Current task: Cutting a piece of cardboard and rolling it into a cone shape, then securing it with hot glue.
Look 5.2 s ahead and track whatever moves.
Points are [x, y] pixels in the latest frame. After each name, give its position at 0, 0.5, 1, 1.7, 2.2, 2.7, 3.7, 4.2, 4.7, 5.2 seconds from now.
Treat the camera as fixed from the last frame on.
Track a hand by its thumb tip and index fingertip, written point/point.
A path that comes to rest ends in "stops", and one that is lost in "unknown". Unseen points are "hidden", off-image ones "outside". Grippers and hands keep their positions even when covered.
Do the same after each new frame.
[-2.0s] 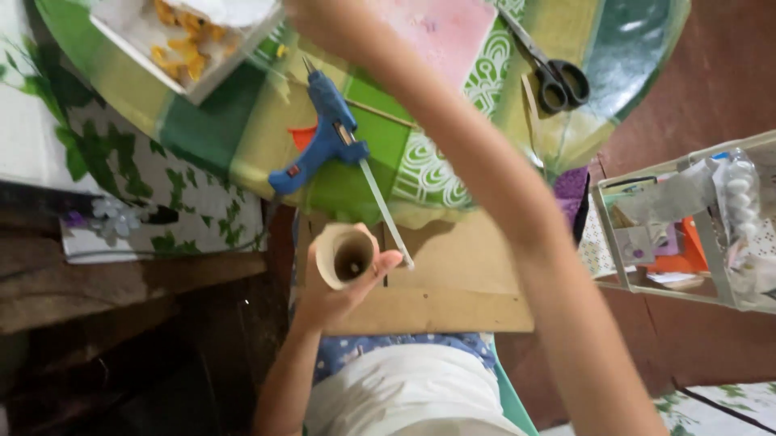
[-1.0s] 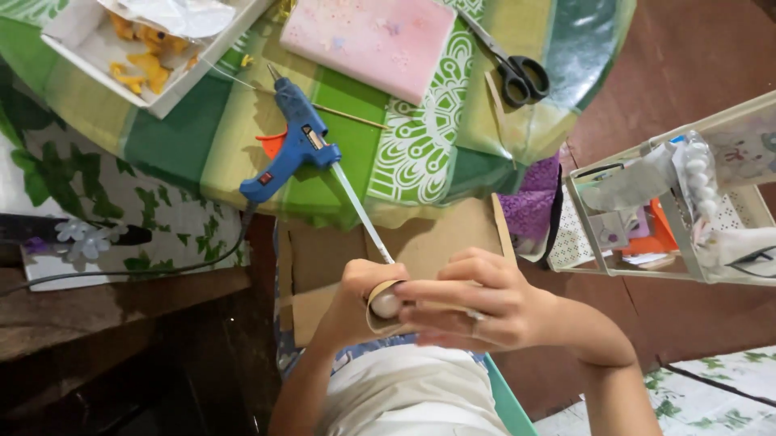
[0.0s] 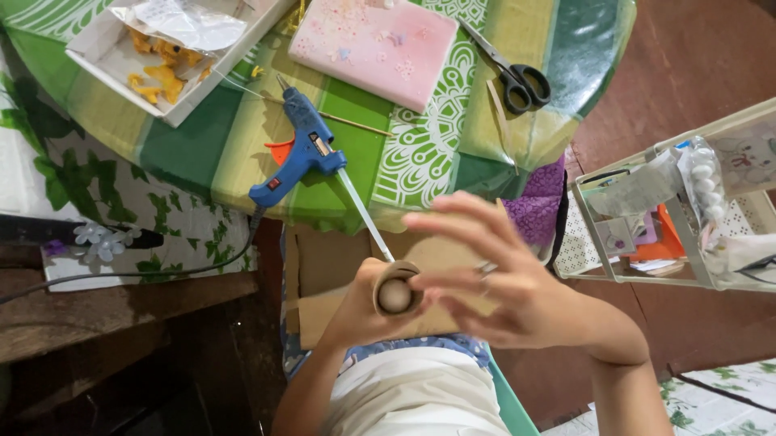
brown cardboard cone: [396, 292] [412, 301] [388, 255] [311, 243] [305, 209] [338, 229] [323, 260] [277, 243] [218, 208] [207, 245]
blue hot glue gun: [308, 143] [308, 143] [308, 143] [308, 143] [308, 143] [308, 143] [308, 143] [308, 143] [308, 143] [343, 147]
small white foam ball: [394, 294] hidden hidden outside outside stops
left hand: [430, 303]/[420, 300] [433, 279]/[414, 294] [373, 228]/[369, 235] [353, 247]/[342, 254] [335, 198]/[333, 224] [393, 222]/[379, 249] [376, 280]/[356, 288] [309, 213]/[300, 254] [232, 219]/[253, 248] [168, 273]/[264, 256]
right hand: [446, 304]/[412, 286] [439, 316]/[430, 295] [401, 283]/[385, 253] outside [370, 265]/[380, 227] [379, 259]/[381, 243] [423, 261]/[413, 248] [399, 184]/[386, 173] [273, 197]/[254, 168] [302, 190]/[317, 160]

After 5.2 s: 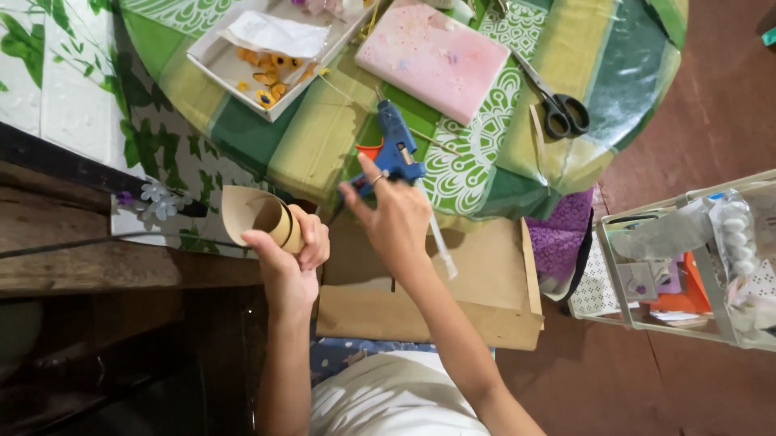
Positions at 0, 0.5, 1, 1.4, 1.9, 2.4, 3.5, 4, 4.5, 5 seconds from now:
brown cardboard cone: [263, 220] [256, 184] [291, 181] [295, 137] [324, 144] [314, 170] [198, 170] [222, 197] [231, 219] [197, 218]
blue hot glue gun: [394, 150] [381, 153] [381, 153] [381, 153] [381, 153] [381, 153] [394, 180] [410, 250] [368, 251] [352, 313]
left hand: [229, 239]/[308, 239] [266, 178]/[285, 228] [338, 187]/[305, 215] [319, 171]/[312, 166] [330, 175]/[315, 168] [326, 196]/[311, 183] [168, 181]/[245, 205] [162, 230]/[276, 226] [174, 246]/[283, 243] [140, 235]/[236, 230]
right hand: [346, 185]/[363, 160] [337, 229]/[332, 216] [342, 210]/[344, 190] [340, 224]/[339, 195] [339, 227]/[336, 199] [343, 225]/[353, 186] [367, 205]/[355, 185] [385, 277]/[374, 233] [340, 279]/[332, 247] [319, 323]/[321, 314]

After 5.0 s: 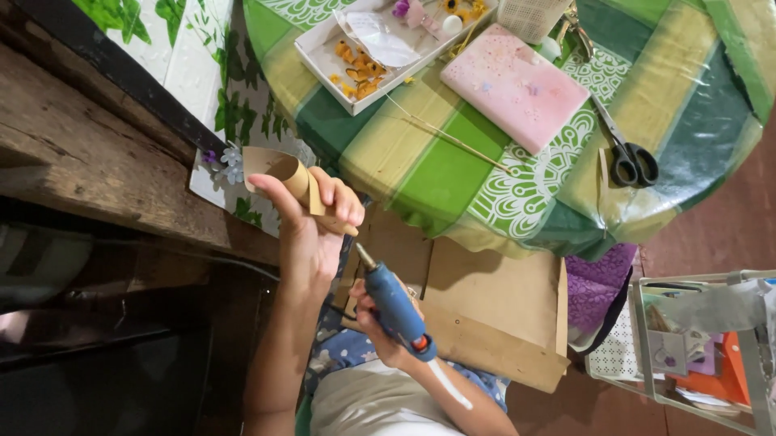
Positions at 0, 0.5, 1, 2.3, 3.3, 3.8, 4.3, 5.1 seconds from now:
brown cardboard cone: [295, 184] [302, 193] [330, 198] [340, 195] [343, 196] [342, 196] [348, 199] [353, 198]
blue hot glue gun: [395, 310] [387, 295] [412, 282] [417, 285] [421, 287] stops
left hand: [247, 186]/[322, 205] [281, 202]/[345, 208] [307, 200]/[376, 214] [327, 195]/[388, 213] [337, 204]/[392, 215] [339, 205]/[391, 215] [346, 207]/[393, 218] [351, 206]/[398, 218]
right hand: [360, 312]/[364, 303] [368, 305]/[358, 292] [416, 307]/[379, 297] [394, 303]/[382, 301] [404, 300]/[385, 299] [401, 299]/[382, 299] [408, 298]/[387, 305] [408, 299]/[390, 305]

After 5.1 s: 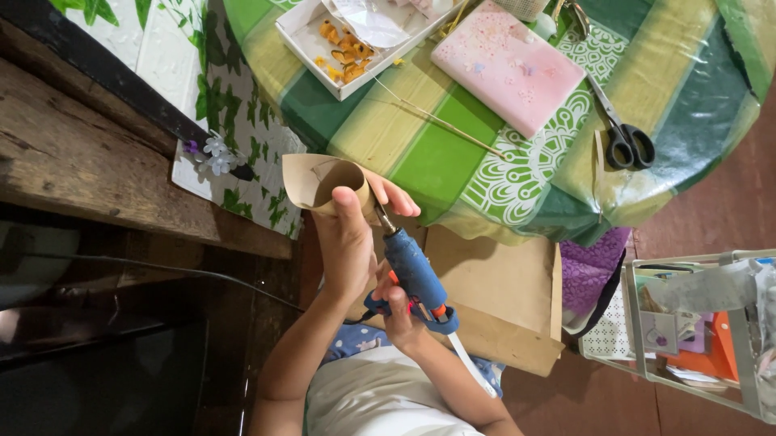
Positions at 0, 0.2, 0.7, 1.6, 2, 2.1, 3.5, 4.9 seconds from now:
brown cardboard cone: [333, 185] [334, 185] [327, 183] [348, 190] [345, 189] [338, 187] [333, 196] [327, 203]
blue hot glue gun: [413, 274] [411, 274] [411, 276] [419, 278] [416, 278] [413, 277] [430, 297] [432, 289]
left hand: [330, 194]/[382, 205] [332, 192]/[383, 204] [322, 190]/[379, 201] [347, 200]/[393, 212] [342, 199]/[389, 211] [333, 196]/[385, 207] [283, 185]/[357, 218] [378, 194]/[375, 211]
right hand: [397, 288]/[380, 295] [396, 291]/[376, 290] [400, 297]/[376, 294] [408, 294]/[378, 289] [405, 297]/[379, 297] [401, 294]/[377, 295] [363, 256]/[394, 275] [382, 249]/[404, 265]

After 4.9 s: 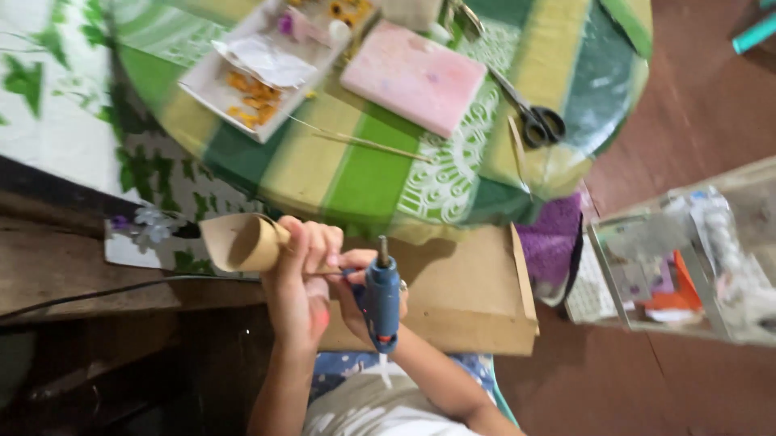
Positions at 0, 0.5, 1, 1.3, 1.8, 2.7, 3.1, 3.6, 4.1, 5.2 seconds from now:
brown cardboard cone: [252, 243] [262, 235] [262, 228] [269, 229] [282, 227] [292, 232] [288, 242] [241, 243] [245, 242] [250, 258]
blue hot glue gun: [382, 298] [379, 292] [373, 278] [381, 271] [384, 261] [399, 265] [395, 263] [380, 299] [358, 303] [359, 309]
left hand: [295, 224]/[300, 239] [300, 214]/[308, 258] [299, 208]/[307, 251] [308, 211]/[314, 242] [315, 215]/[327, 241] [332, 234]/[325, 237] [305, 256]/[324, 251] [227, 225]/[270, 229] [252, 216]/[288, 224] [278, 271]/[311, 250]
right hand: [326, 272]/[349, 282] [334, 270]/[355, 280] [327, 256]/[341, 260] [335, 253]/[350, 265] [323, 265]/[345, 264] [338, 265]/[362, 271] [342, 257]/[344, 274] [359, 323]/[346, 317] [342, 329]/[334, 323] [344, 335]/[336, 331]

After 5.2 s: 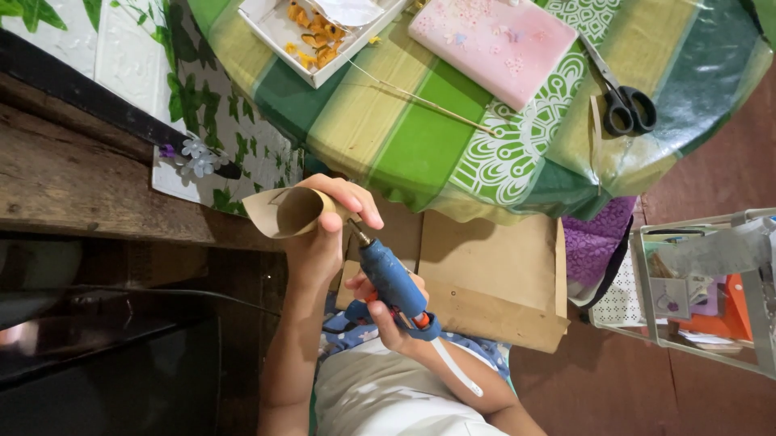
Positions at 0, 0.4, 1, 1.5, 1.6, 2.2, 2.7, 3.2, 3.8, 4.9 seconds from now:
brown cardboard cone: [296, 212] [303, 214] [307, 219] [308, 220] [308, 221] [308, 219] [297, 196] [304, 203] [302, 211] [294, 211]
blue hot glue gun: [393, 283] [396, 285] [397, 286] [397, 286] [397, 286] [397, 284] [390, 268] [392, 275] [393, 282] [395, 283]
left hand: [325, 231]/[356, 214] [334, 239]/[363, 221] [342, 246]/[368, 226] [344, 248]/[368, 227] [344, 249]/[368, 227] [347, 245]/[369, 225] [323, 197]/[352, 195] [328, 223]/[360, 208] [332, 238]/[363, 219] [321, 235]/[357, 218]
right hand: [375, 307]/[365, 301] [379, 307]/[368, 302] [379, 307]/[364, 301] [379, 309]/[363, 302] [380, 307]/[363, 302] [381, 302]/[367, 304] [367, 278]/[355, 286] [375, 293]/[360, 299] [380, 303]/[364, 307] [379, 303]/[360, 299]

